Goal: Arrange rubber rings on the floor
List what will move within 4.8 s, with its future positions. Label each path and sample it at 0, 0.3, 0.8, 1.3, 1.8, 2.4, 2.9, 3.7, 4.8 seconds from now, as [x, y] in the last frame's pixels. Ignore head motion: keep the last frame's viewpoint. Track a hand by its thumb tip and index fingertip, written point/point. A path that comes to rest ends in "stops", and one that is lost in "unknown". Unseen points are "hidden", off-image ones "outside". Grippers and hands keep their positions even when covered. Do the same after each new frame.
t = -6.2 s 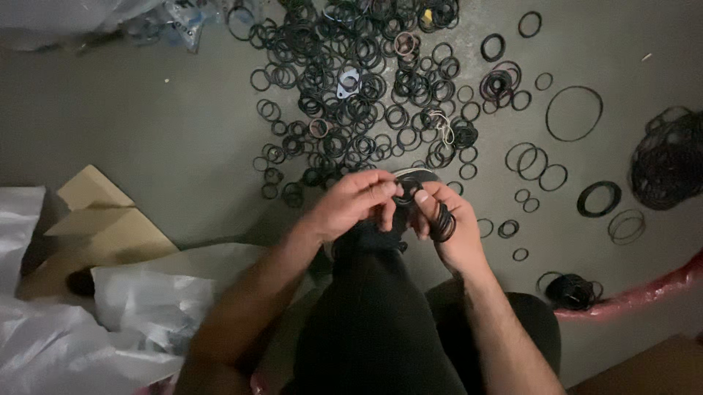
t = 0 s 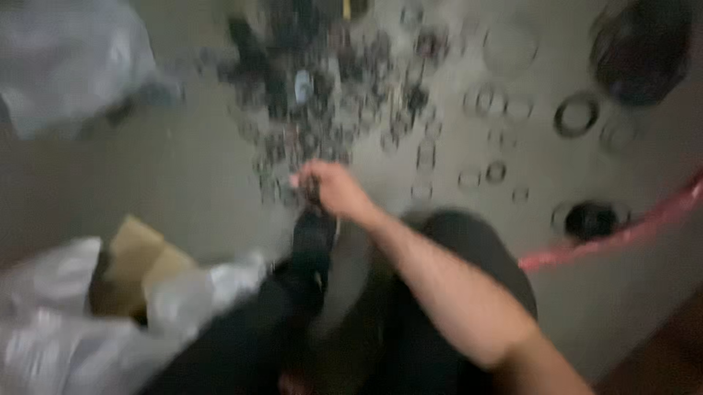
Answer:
bunch of black rubber rings: [312, 189] [357, 200] [382, 177] [394, 179] [408, 177] [421, 183] [425, 192] [426, 195] [427, 232]
thin black rubber ring: hidden hidden hidden hidden hidden hidden hidden [371, 194] [427, 186]
right hand: [303, 183]/[294, 185] [342, 196]/[334, 198] [362, 168]/[365, 168] [372, 167]/[376, 169] [384, 164]/[385, 167] [397, 164]/[397, 170] [402, 178]/[403, 182] [412, 185]/[409, 188] [413, 223]/[410, 227]

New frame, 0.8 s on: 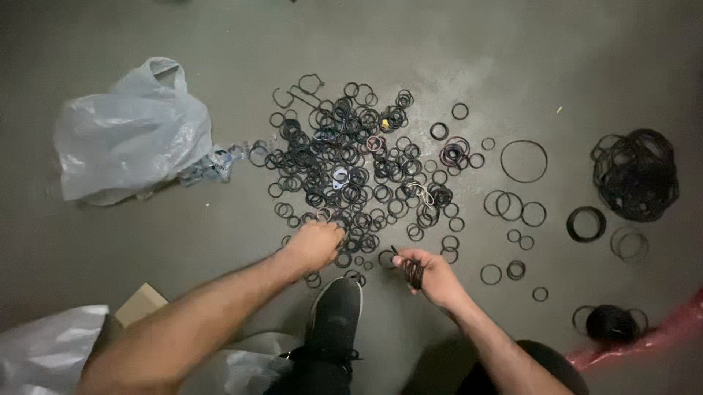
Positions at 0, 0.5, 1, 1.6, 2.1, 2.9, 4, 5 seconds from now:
bunch of black rubber rings: [413, 273] [424, 277] [438, 276] [452, 284] [454, 292] [454, 294] [453, 333] [435, 325]
thin black rubber ring: hidden hidden hidden hidden hidden [391, 284] [445, 280] [445, 280]
left hand: [336, 252]/[336, 238] [325, 234]/[324, 232] [380, 231]/[370, 215] [407, 254]/[408, 252] [364, 244]/[357, 247] [378, 267]/[371, 272] [387, 284]/[382, 284] [392, 293]/[381, 274]
right hand: [395, 264]/[396, 263] [404, 263]/[406, 264] [417, 262]/[415, 264] [429, 263]/[428, 267] [432, 276]/[432, 279] [440, 283]/[436, 285] [439, 322]/[436, 325] [411, 316]/[416, 324]

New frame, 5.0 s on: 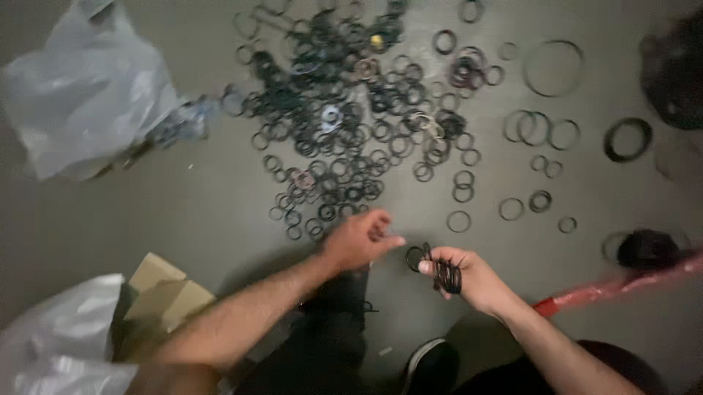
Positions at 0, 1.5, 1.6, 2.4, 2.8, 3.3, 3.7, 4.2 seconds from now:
bunch of black rubber rings: [446, 275] [371, 274] [370, 274] [383, 270] [374, 264] [380, 254] [383, 250] [388, 251]
thin black rubber ring: hidden [198, 220] [195, 221] [217, 214] stops
thick black rubber ring: hidden [278, 198] [278, 198] [283, 195] [306, 212] [348, 241] [353, 233] [350, 230]
left hand: [399, 243]/[386, 224] [254, 211]/[254, 212] [257, 210]/[254, 209] [288, 203]/[284, 208] [310, 218]/[315, 216] [337, 244]/[345, 230] [343, 235]/[341, 216] [347, 235]/[343, 217]
right hand: [420, 267]/[425, 274] [343, 270]/[351, 272] [341, 271]/[349, 274] [355, 265]/[362, 268] [347, 253]/[351, 262] [353, 240]/[358, 253] [358, 237]/[363, 247] [367, 240]/[372, 247]

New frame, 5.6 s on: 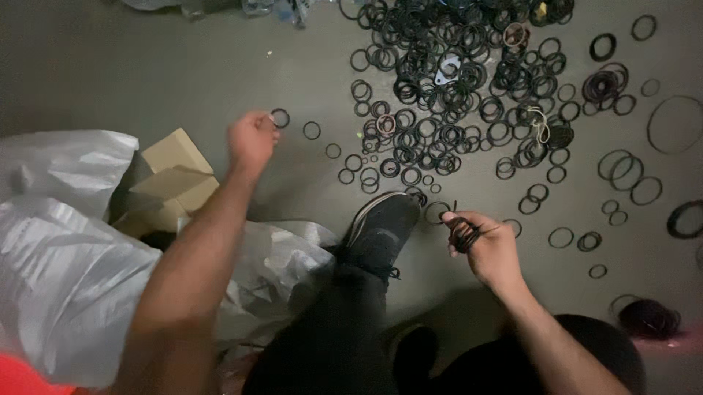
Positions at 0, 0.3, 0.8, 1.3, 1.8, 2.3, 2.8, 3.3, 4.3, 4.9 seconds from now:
bunch of black rubber rings: [464, 235] [464, 235] [466, 238] [474, 240] [471, 238] [476, 236] [471, 236] [483, 242] stops
thick black rubber ring: [279, 118] [292, 109] stops
thick black rubber ring: [361, 91] [361, 91] [361, 91] [365, 93] [442, 204] [451, 216] [446, 216] [277, 109] [270, 109] [270, 109]
left hand: [270, 121]/[271, 119] [289, 124]/[283, 124] [325, 146]/[321, 151] [360, 95]/[356, 100] [430, 201]/[432, 190] [438, 215]/[444, 208] [430, 214]/[436, 210] [272, 108]/[270, 107] [385, 175]/[383, 166] [432, 185]/[421, 180]
right hand: [452, 218]/[449, 222] [451, 218]/[447, 223] [453, 222]/[451, 228] [461, 223]/[458, 232] [458, 218]/[454, 227] [463, 217]/[461, 230] [458, 220]/[459, 235] [466, 221]/[467, 236] [478, 227]/[477, 240] [476, 225]/[474, 233]

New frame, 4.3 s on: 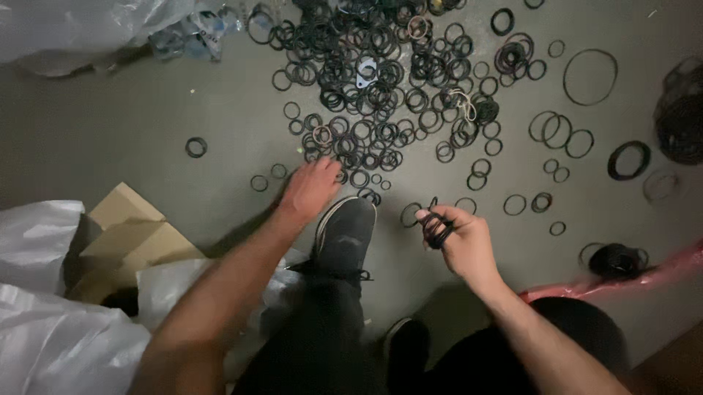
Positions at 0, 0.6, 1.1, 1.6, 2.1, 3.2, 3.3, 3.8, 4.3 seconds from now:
black rubber ring: hidden hidden hidden [337, 176] [337, 188] [390, 196] [392, 198] [405, 208] [410, 217]
left hand: [335, 182]/[332, 174] [371, 184]/[363, 181] [381, 200]/[376, 196] [335, 179]/[329, 176] [331, 186]/[328, 183] [385, 197]/[382, 184] [387, 201]/[385, 187] [396, 218]/[399, 207] [411, 232]/[410, 227]
right hand: [422, 214]/[424, 227] [419, 213]/[420, 220] [423, 209]/[426, 219] [421, 211]/[423, 223] [420, 210]/[422, 221] [419, 202]/[419, 215] stops

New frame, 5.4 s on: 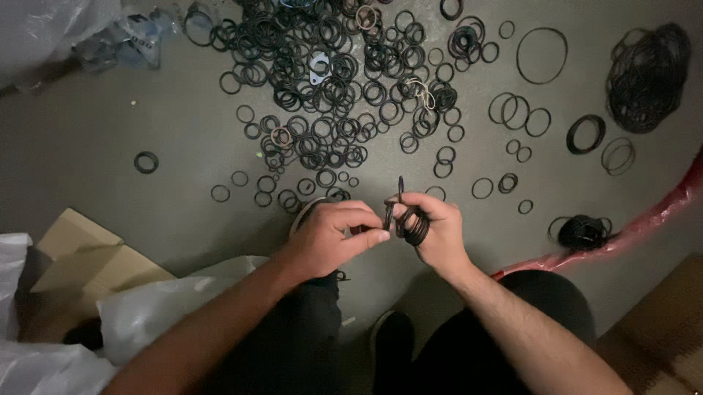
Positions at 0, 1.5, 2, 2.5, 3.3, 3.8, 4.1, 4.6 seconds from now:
black rubber ring: [388, 216] [381, 203] [384, 206] [381, 207] [378, 201] stops
left hand: [385, 230]/[387, 230] [363, 203]/[370, 209] [365, 209]/[374, 213] [366, 211]/[370, 213] [357, 201]/[366, 199] [355, 198]/[368, 200] [353, 199]/[364, 200] [358, 203]/[368, 206]

